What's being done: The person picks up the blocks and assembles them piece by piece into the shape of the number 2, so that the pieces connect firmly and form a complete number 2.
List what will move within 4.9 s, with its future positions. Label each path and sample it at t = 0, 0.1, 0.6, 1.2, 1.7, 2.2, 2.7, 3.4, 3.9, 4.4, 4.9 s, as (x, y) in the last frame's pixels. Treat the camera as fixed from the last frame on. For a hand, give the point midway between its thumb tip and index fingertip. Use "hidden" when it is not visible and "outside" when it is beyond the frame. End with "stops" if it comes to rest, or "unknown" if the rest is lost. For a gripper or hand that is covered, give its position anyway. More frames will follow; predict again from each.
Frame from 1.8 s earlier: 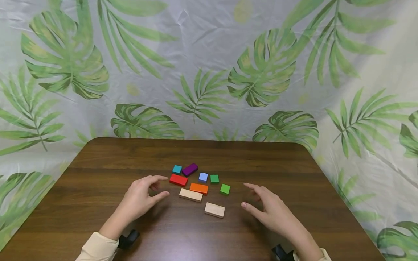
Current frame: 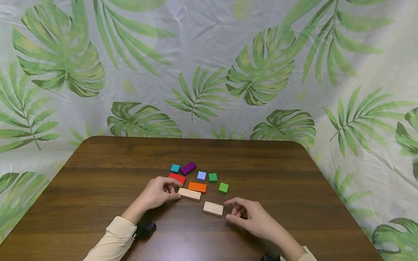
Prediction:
long narrow natural wood block: (189, 194) (189, 194) (189, 194) (188, 196) (187, 199) (185, 204) stops
left hand: (184, 191) (185, 192) (184, 192) (182, 195) (181, 199) (178, 203) stops
right hand: (227, 210) (227, 211) (227, 211) (224, 211) (222, 210) (222, 209) (223, 209) (223, 209) (222, 209) (220, 205) (217, 204)

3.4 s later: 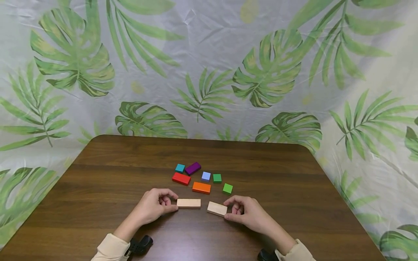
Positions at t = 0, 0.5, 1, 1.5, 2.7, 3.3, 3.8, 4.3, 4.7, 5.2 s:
right hand: (227, 210) (226, 209) (224, 206) (221, 205) (221, 204) (219, 191) (214, 186) (211, 187) stops

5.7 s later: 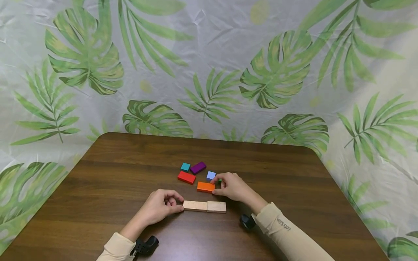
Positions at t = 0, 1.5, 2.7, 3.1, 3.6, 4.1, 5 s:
orange rectangular block: (206, 187) (199, 191) (192, 193) stops
right hand: (214, 188) (207, 188) (200, 190) (199, 190) (199, 187) (196, 179) (193, 178)

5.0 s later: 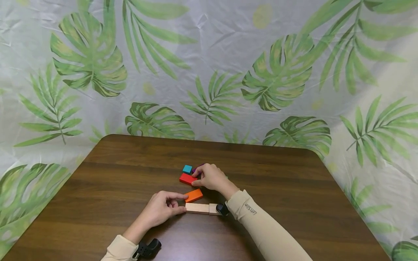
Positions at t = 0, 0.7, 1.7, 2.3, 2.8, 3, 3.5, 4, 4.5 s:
red rectangular block: (189, 179) (192, 179) (205, 180) (209, 184) (209, 186) stops
right hand: (195, 180) (199, 179) (211, 179) (215, 181) (216, 182) (216, 183) stops

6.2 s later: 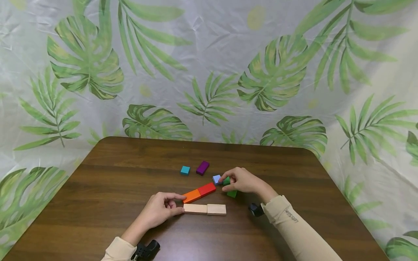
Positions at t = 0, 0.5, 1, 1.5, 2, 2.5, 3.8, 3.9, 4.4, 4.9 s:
right hand: (224, 186) (230, 188) (226, 182) (221, 177) (219, 178) (219, 179) (224, 178) (223, 178) (220, 179) (219, 180)

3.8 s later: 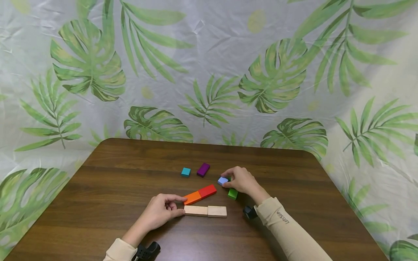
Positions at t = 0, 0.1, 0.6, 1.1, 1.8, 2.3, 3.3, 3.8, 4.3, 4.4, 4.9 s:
right hand: (224, 180) (224, 180) (221, 181) (219, 182) (219, 183) (219, 183) (231, 179) (237, 177) stops

